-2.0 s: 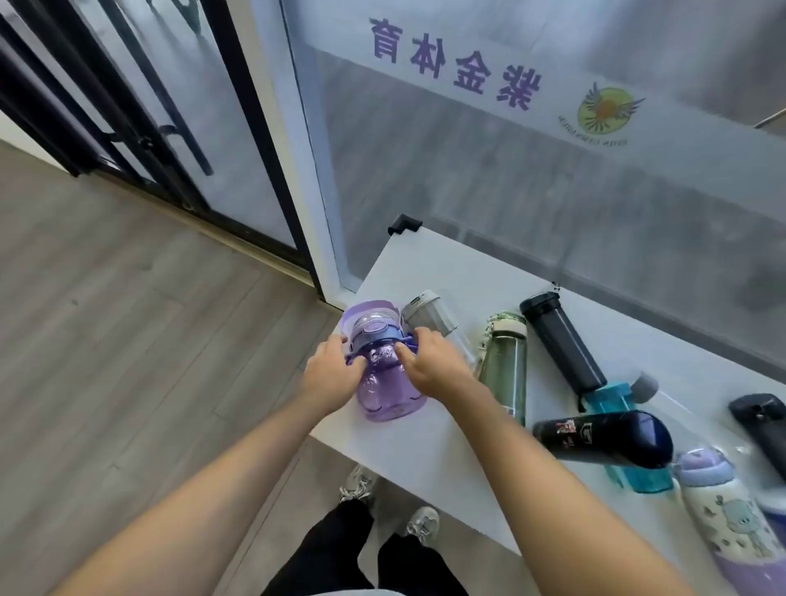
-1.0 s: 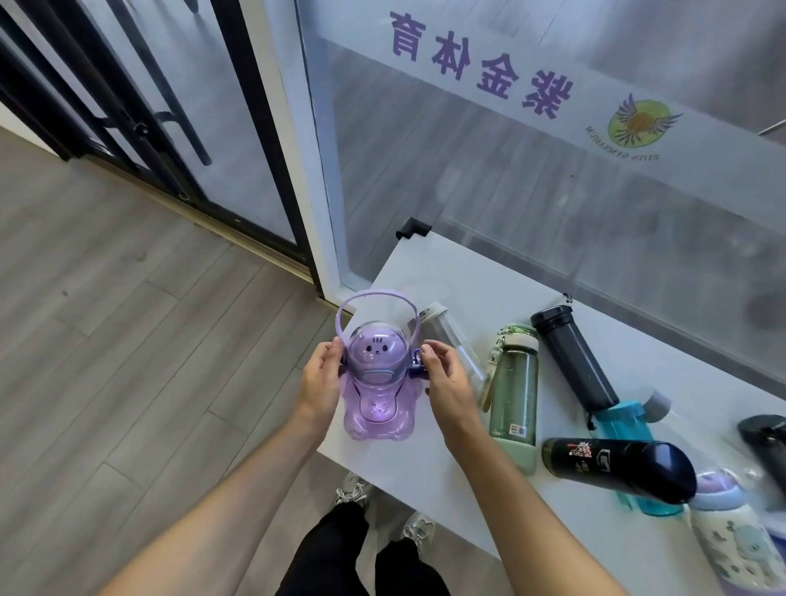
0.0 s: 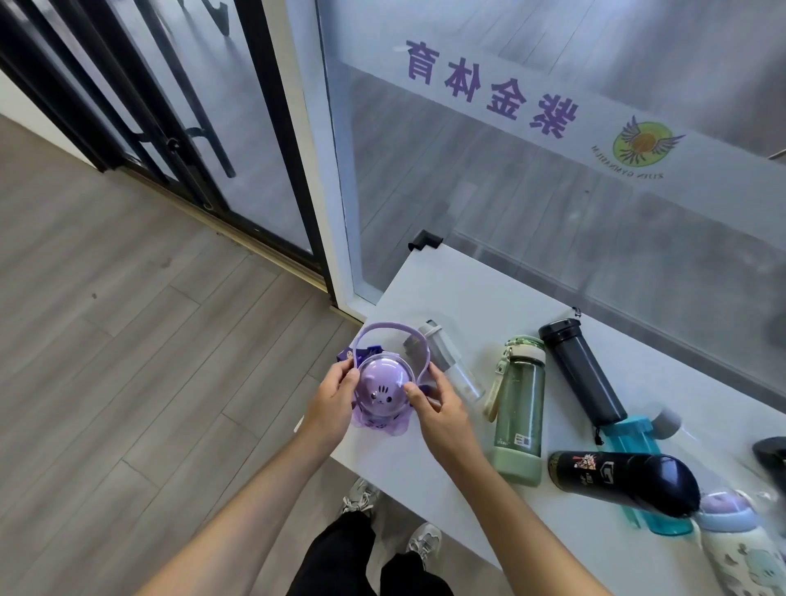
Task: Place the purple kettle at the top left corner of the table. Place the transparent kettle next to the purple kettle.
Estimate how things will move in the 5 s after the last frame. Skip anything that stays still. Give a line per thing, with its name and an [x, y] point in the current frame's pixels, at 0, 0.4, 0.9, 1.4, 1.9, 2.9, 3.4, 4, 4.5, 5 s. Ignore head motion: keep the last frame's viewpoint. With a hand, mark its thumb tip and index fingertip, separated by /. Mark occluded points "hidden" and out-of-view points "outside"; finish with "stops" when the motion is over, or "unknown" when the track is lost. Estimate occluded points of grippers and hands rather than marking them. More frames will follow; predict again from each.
translucent purple bear bottle with handle: [383, 388] [369, 321] [445, 259] [451, 280] [449, 280] [452, 252] stops
clear bottle with beige sleeve and lid: [448, 360] [448, 360] [448, 360] [448, 360] [448, 360] [448, 360] [448, 360] [444, 359] [496, 313] [546, 275]
left hand: [358, 368]/[365, 361] [343, 295]/[351, 291] [426, 228]/[437, 224] [436, 249]/[446, 247] [414, 245]/[418, 240] [444, 220]/[442, 223] [394, 342]/[396, 337] [427, 328]/[438, 331] [464, 305]/[482, 300] [522, 387]/[534, 346]
right hand: [407, 383]/[422, 357] [390, 312]/[406, 293] [468, 250]/[492, 239] [474, 263]/[497, 261] [465, 259]/[498, 239] [454, 240]/[486, 224] [416, 355]/[441, 327] [424, 363]/[456, 330] [481, 328]/[505, 292] [536, 291]/[559, 257]

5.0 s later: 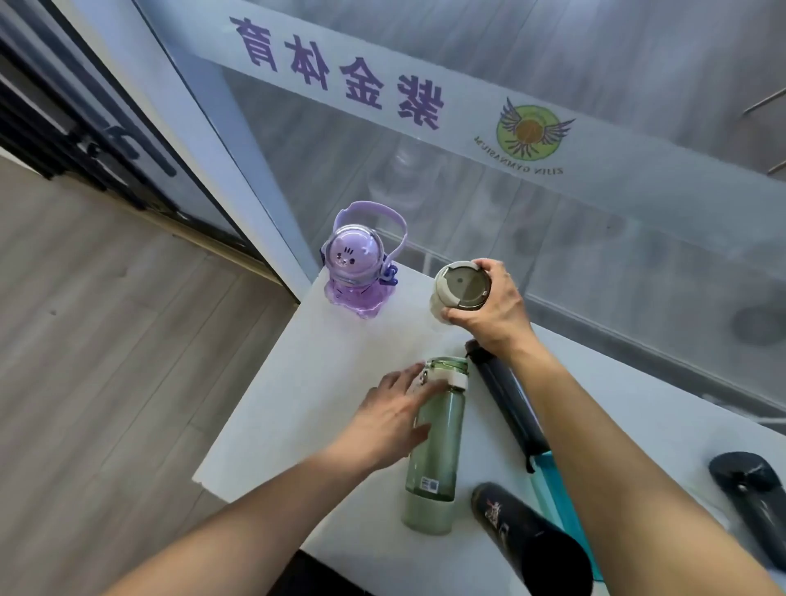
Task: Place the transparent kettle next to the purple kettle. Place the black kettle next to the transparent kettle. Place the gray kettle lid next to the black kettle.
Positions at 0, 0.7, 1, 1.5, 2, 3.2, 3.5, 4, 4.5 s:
clear bottle with beige sleeve and lid: [457, 291] [442, 300] stops
smoky black bottle with loop strap: [510, 399] [510, 399] [510, 399] [511, 367] [527, 335] stops
left hand: [427, 427]/[443, 378] [428, 433]/[443, 382] [412, 356]/[421, 323] [412, 350]/[448, 300] [416, 357]/[449, 300] [434, 379]/[452, 346] [456, 476]/[478, 442] [570, 586]/[582, 533] [582, 589]/[587, 538]
right hand: [440, 314]/[470, 269] [420, 322]/[456, 269] [495, 332]/[529, 301] [480, 352]/[511, 333] [504, 348]/[546, 325] [589, 425]/[602, 407] [605, 519]/[612, 504] [644, 524]/[644, 506] [600, 475]/[616, 422]

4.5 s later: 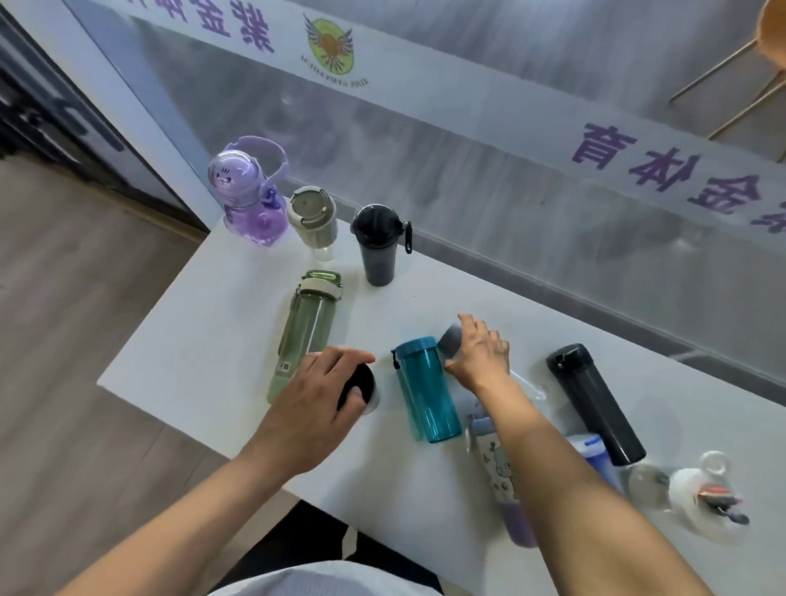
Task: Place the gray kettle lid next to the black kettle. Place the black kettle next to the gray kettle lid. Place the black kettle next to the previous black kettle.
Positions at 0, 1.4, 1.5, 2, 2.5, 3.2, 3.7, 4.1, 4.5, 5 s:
clear bottle with gray cap: [491, 366] [439, 280] [439, 279] [441, 270] stops
tall black thermos with printed logo: [354, 387] [354, 387] [354, 387] [347, 386] [389, 382] [509, 321] [511, 298] stops
left hand: [354, 387]/[373, 360] [356, 385]/[371, 356] [356, 386]/[372, 352] [349, 419]/[358, 354] [381, 423]/[386, 344] [418, 309]/[456, 259] [428, 302]/[454, 254] [431, 302]/[454, 253] [435, 297]/[451, 259] [464, 369]/[476, 345]
right hand: [447, 361]/[463, 319] [431, 275]/[462, 246] [431, 275]/[463, 245] [411, 364]/[422, 340] [354, 416]/[386, 373] [488, 338]/[525, 312] [494, 312]/[527, 283] [499, 310]/[540, 280] [514, 341]/[553, 315] [569, 405]/[589, 385]

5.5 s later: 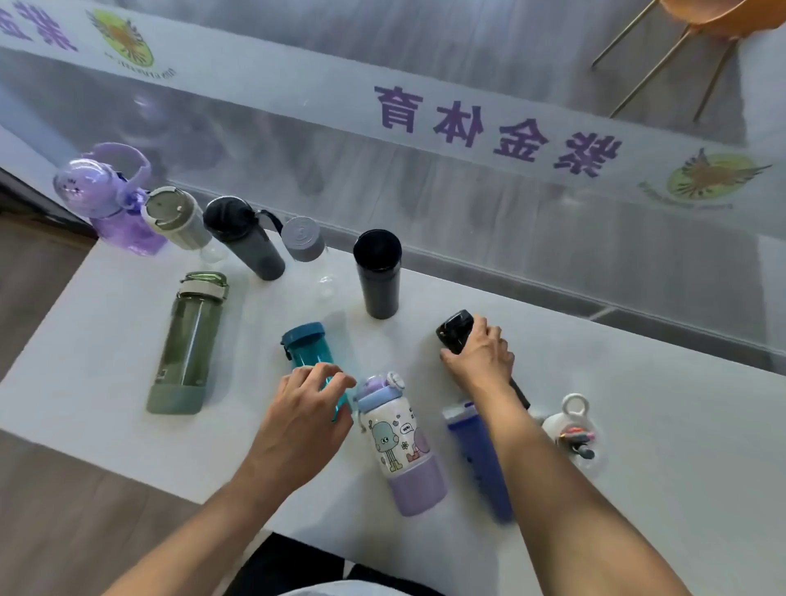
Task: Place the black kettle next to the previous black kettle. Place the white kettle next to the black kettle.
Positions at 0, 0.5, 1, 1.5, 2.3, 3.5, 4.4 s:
dark bottle with black flip lid: [476, 354] [463, 308] [449, 301] stops
white bottle with ring and figurine lid: [571, 439] [571, 439] [571, 439] [571, 439] [561, 440] [519, 326] [519, 326]
periwinkle blue tumbler: [481, 458] [481, 458] [481, 458] [481, 458] [481, 458] [515, 497] [518, 495]
left hand: [344, 408]/[348, 390] [354, 410]/[358, 390] [351, 414]/[354, 394] [347, 413]/[350, 391] [453, 447]/[462, 421] [521, 473]/[491, 418] [533, 476]/[486, 413]
right hand: [444, 349]/[477, 324] [449, 312]/[485, 269] [432, 313]/[467, 269] [432, 321]/[489, 266] [539, 463]/[607, 432] [520, 356]/[541, 314] [534, 414]/[551, 379]

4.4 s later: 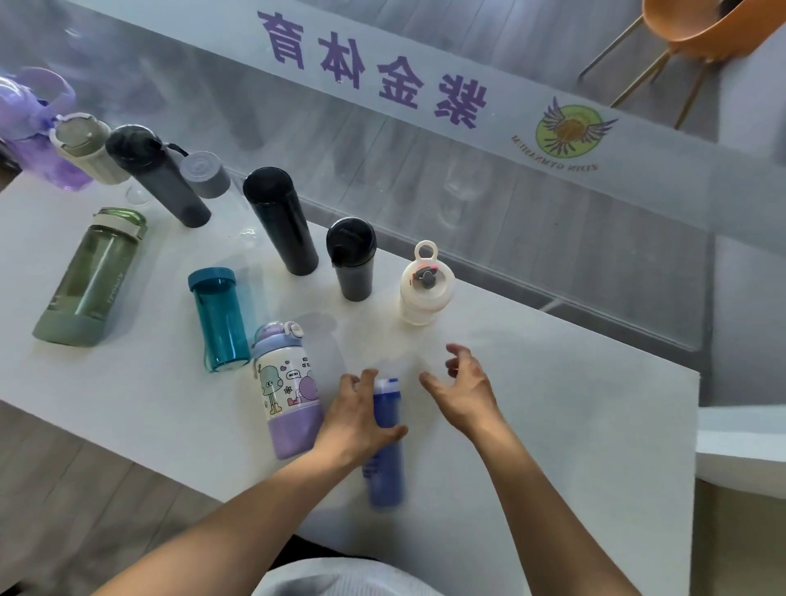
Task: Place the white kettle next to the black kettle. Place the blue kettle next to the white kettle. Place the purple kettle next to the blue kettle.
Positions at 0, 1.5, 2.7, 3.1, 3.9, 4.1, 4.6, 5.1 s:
periwinkle blue tumbler: [383, 442] [513, 323] [493, 331] [498, 331] [500, 320] [506, 321] stops
translucent teal bottle: [220, 320] [220, 320] [220, 320] [220, 320] [220, 320] [220, 320] [220, 320] [233, 334]
left hand: [408, 430]/[378, 369] [385, 431]/[387, 408] [224, 402]/[234, 388] [266, 406]/[279, 381] [281, 407]/[292, 386] [264, 394]/[273, 376] [211, 310]/[208, 277] [234, 314]/[217, 285]
right hand: [420, 372]/[449, 344] [495, 335]/[538, 295] [436, 366]/[468, 341] [493, 316]/[540, 285] [479, 311]/[532, 277] [422, 311]/[457, 278] [254, 347]/[293, 314] [245, 347]/[287, 325]

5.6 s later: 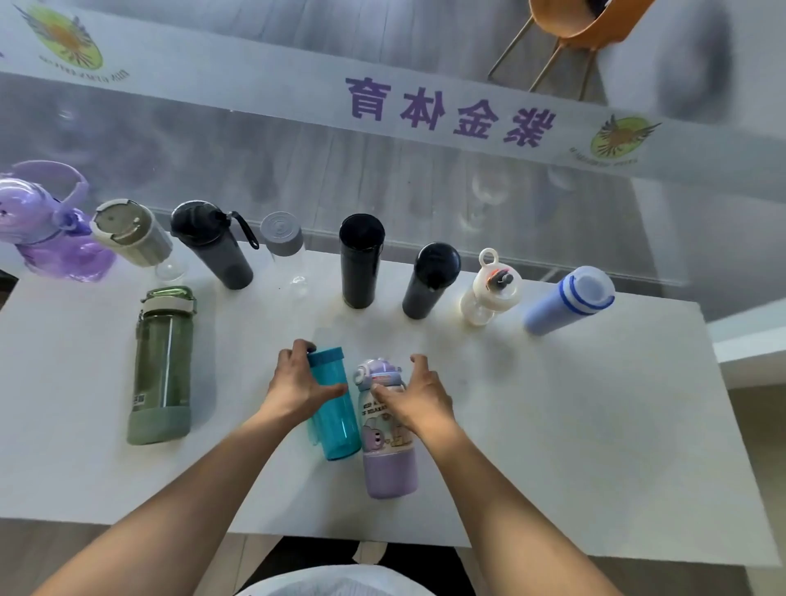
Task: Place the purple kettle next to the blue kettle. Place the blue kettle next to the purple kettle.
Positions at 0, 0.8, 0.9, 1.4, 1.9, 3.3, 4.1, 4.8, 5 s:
white and purple cartoon bottle: [386, 428] [484, 436] [512, 424] [630, 352] [636, 314] [633, 308] stops
translucent teal bottle: [333, 403] [393, 394] [418, 391] [561, 391] [616, 394] [709, 354] [710, 322] [714, 330] [714, 330]
left hand: [345, 384]/[316, 347] [402, 390]/[392, 336] [422, 396]/[413, 338] [553, 412]/[542, 361] [601, 417]/[592, 366] [703, 333]/[714, 292] [664, 321]/[691, 276] [609, 420]/[602, 389] [535, 455]/[524, 422]
right hand: [373, 384]/[410, 360] [483, 400]/[509, 382] [513, 395]/[547, 373] [636, 358]/[677, 329] [648, 326]/[678, 290] [674, 372]/[692, 353] [676, 340]/[695, 321] [629, 398]/[631, 372] [562, 425]/[563, 392]

